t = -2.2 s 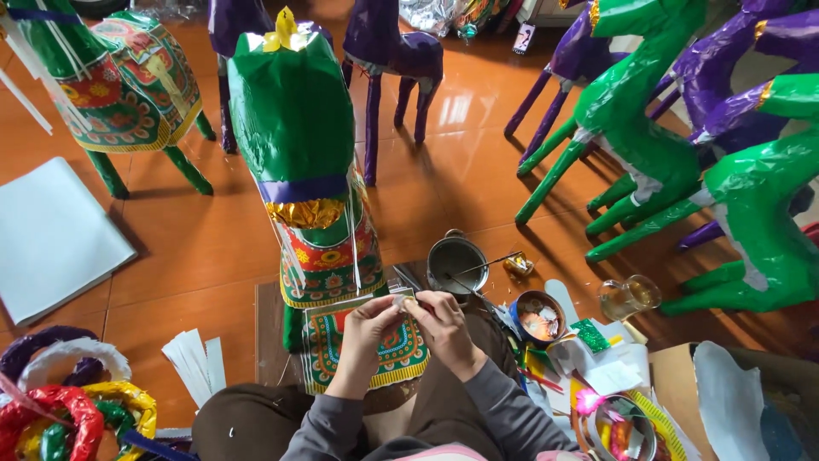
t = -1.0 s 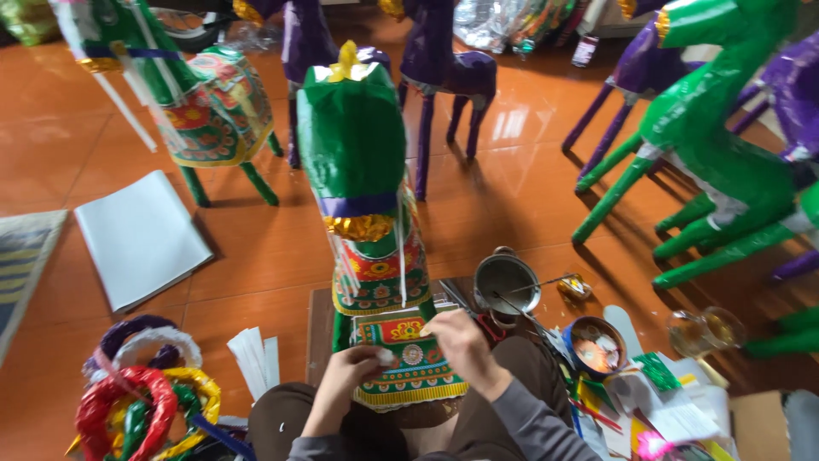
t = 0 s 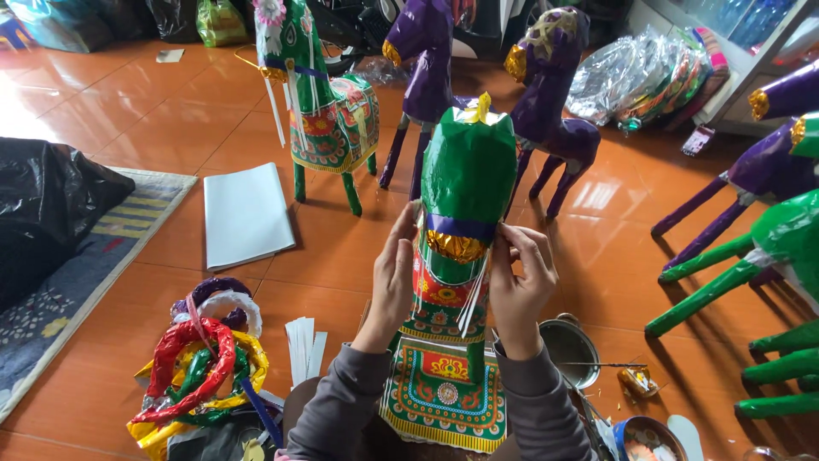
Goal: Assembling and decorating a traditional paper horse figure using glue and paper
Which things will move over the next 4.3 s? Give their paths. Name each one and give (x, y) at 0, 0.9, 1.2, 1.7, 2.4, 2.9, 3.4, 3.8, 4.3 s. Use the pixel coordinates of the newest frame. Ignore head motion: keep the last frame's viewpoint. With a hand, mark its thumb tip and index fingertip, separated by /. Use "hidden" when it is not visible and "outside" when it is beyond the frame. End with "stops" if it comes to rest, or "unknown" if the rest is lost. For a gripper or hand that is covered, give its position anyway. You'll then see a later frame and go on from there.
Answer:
small yellow-red flower cutout: (496, 230) (492, 233) (460, 228) (414, 222) hidden hidden hidden hidden hidden
orange paper flower: hidden hidden hidden hidden (671, 455) (681, 446) (692, 437) (703, 428) (749, 412)
left hand: (405, 237)/(412, 201) (402, 242)/(422, 211) (397, 240)/(417, 216) (399, 345)/(404, 338) (489, 417)/(494, 424) (492, 418)/(496, 425) (488, 414)/(491, 421) (502, 421)/(504, 424) (532, 427)/(531, 423)
right hand: (500, 232)/(503, 223) (501, 238)/(502, 223) (500, 237)/(505, 222) (538, 365)/(541, 354) outside (649, 448)/(644, 447) (646, 436)/(649, 436) (672, 429)/(677, 431) (545, 419)/(543, 412)

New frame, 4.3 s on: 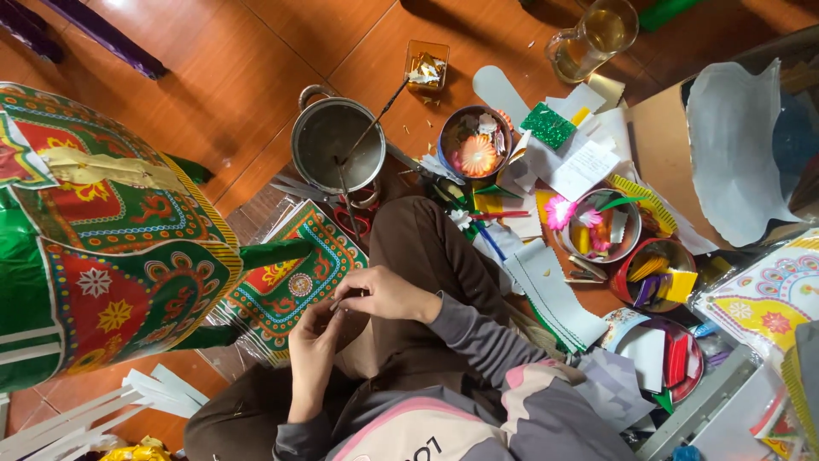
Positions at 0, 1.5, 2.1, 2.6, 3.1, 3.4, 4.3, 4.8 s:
paper eye cutout: (335, 305) (326, 333) (324, 335) (325, 336) (332, 333) stops
orange paper flower: (476, 155) (476, 155) (476, 155) hidden hidden hidden (512, 172) (510, 203)
small pink paper flower: (590, 218) (590, 218) (536, 152) (467, 137) hidden hidden hidden (474, 168)
left hand: (342, 313)/(340, 305) (333, 334)/(331, 332) (329, 335)/(329, 334) (331, 338)/(333, 336) (337, 335)/(338, 332) stops
right hand: (340, 304)/(334, 299) (469, 146)/(466, 148) (530, 148)/(530, 152) (467, 137)/(477, 114) (471, 138)/(470, 124) (475, 131)/(471, 127) (509, 176)/(506, 161) (518, 192)/(513, 184)

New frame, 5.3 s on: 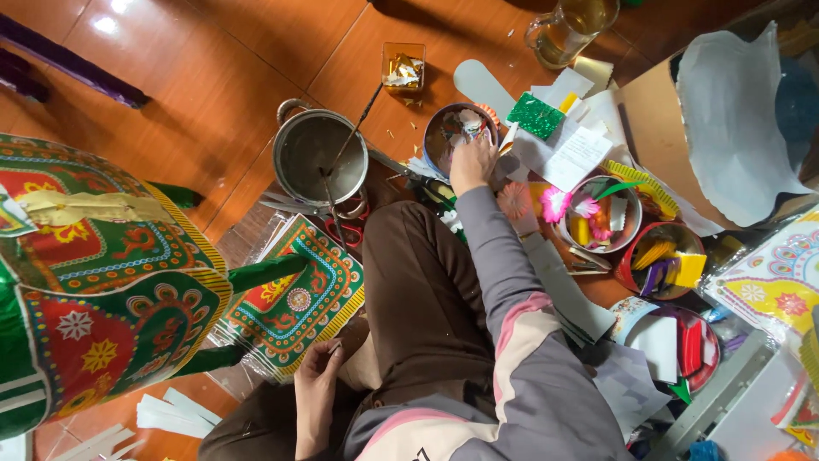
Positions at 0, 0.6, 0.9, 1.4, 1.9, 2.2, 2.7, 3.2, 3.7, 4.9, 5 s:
paper eye cutout: (335, 350) (339, 345) (338, 345) (342, 348) (360, 351) (360, 352) (349, 356) (356, 355) stops
large pink paper flower: (554, 205) (554, 205) (554, 205) (554, 205) (554, 205) (554, 205) (554, 205) (570, 203) (527, 214) stops
small pink paper flower: hidden hidden hidden (512, 188) (593, 211) (593, 210) (596, 211) hidden hidden hidden hidden
left hand: (339, 349)/(341, 347) (343, 346)/(343, 344) (342, 347)/(344, 345) (348, 351)/(348, 348) (363, 352)/(363, 351) (365, 355)/(364, 353) (355, 359)/(354, 355) (363, 357)/(362, 355) stops
right hand: (464, 154)/(461, 155) (465, 160)/(463, 152) (465, 162)/(457, 158) (515, 194)/(512, 189) (602, 221)/(601, 213) (599, 213)/(595, 215) (541, 203)/(539, 199) (581, 210)/(576, 212) (569, 228)/(566, 213) (616, 221)/(634, 191) (613, 225)/(629, 197)

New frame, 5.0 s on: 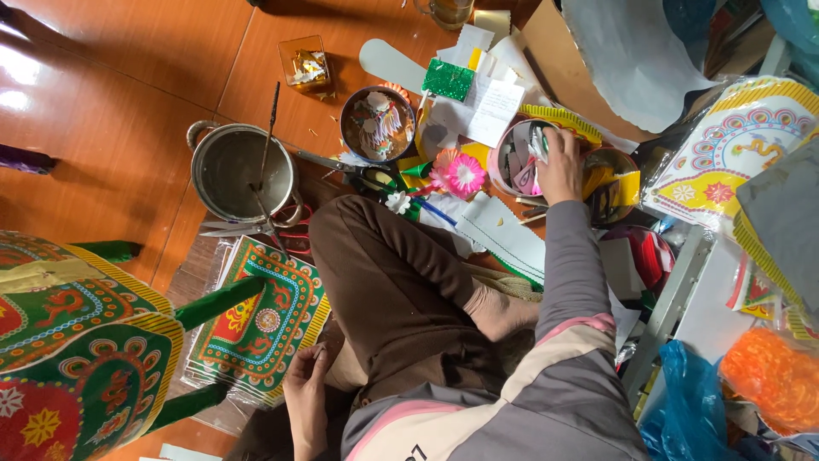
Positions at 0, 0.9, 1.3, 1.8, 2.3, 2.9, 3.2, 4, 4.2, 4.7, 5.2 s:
left hand: (323, 351)/(324, 348) (320, 353)/(321, 350) (320, 353)/(320, 350) (318, 356)/(319, 353) (319, 358)/(319, 355) (309, 359)/(314, 369) (300, 371)/(302, 364) (283, 393)/(285, 392) (285, 390)/(286, 390) (287, 388)/(289, 389) (290, 372)/(291, 374)
right hand: (538, 162)/(544, 131) (544, 168)/(532, 160) (526, 177)/(538, 177) (530, 178)/(543, 179) (531, 173)/(541, 172) (523, 168)/(526, 167) (517, 186)/(532, 153) (333, 167)/(329, 169) (335, 165)/(330, 163) (320, 185)/(332, 170) (327, 172)/(332, 167)

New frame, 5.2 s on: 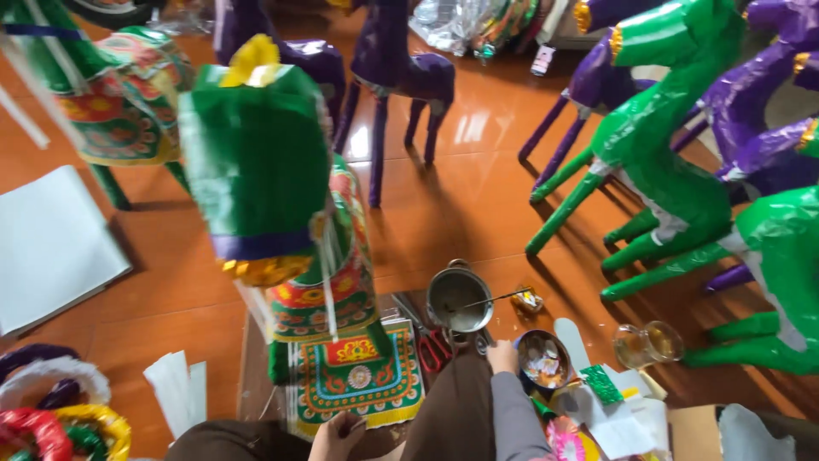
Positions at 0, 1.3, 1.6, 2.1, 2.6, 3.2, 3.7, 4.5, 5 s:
paper eye cutout: hidden (184, 194) (202, 179) (206, 185) (201, 184) (192, 186) (192, 186) (192, 186) hidden
left hand: (365, 422)/(362, 425) (184, 183)/(184, 173) (212, 168)/(201, 156) (206, 174)/(199, 159) (201, 188)/(193, 156) (207, 291)/(196, 252) (176, 267)/(172, 222) (168, 239)/(185, 202) (196, 250)/(222, 216)
right hand: (491, 347)/(493, 349) (320, 175)/(326, 160) (323, 169)/(346, 159) (329, 170)/(333, 166) (315, 186)/(320, 155) (350, 262)/(332, 238) (344, 247)/(322, 218) (353, 227)/(327, 193) (350, 234)/(321, 198)

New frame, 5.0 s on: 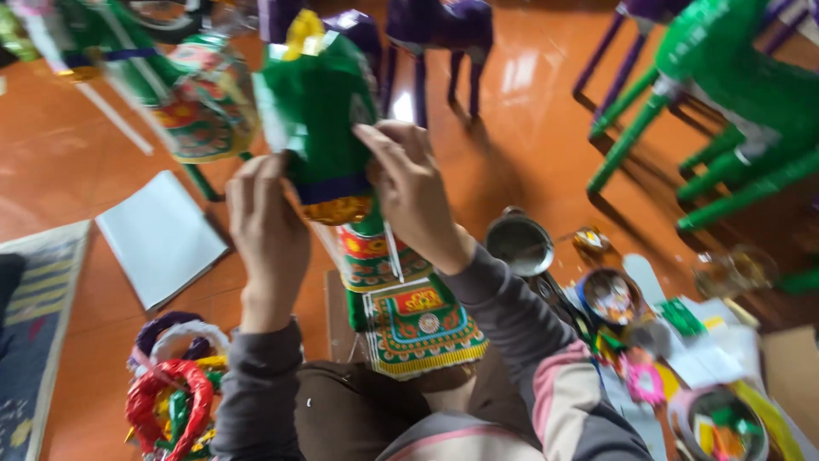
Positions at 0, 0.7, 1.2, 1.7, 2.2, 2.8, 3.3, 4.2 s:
white paper flower cutout: hidden hidden hidden (715, 413) (599, 324) (458, 305) (420, 320) (360, 323)
dark glue brush: hidden hidden (509, 280) (509, 280) (509, 280) (509, 280) (511, 261) (462, 115)
left hand: (271, 183)/(284, 153) (396, 352)/(398, 339) (458, 346)/(459, 334) (449, 347)/(448, 338) (484, 345)/(486, 335) (456, 302)/(454, 301) (412, 317)/(408, 324) (352, 323)/(357, 320)
right hand: (383, 161)/(354, 128) (616, 346)/(615, 335) (723, 444)/(724, 434) (713, 409)/(712, 410) (603, 346)/(607, 336) (465, 316)/(470, 317) (507, 275)/(510, 268) (498, 169)/(490, 154)

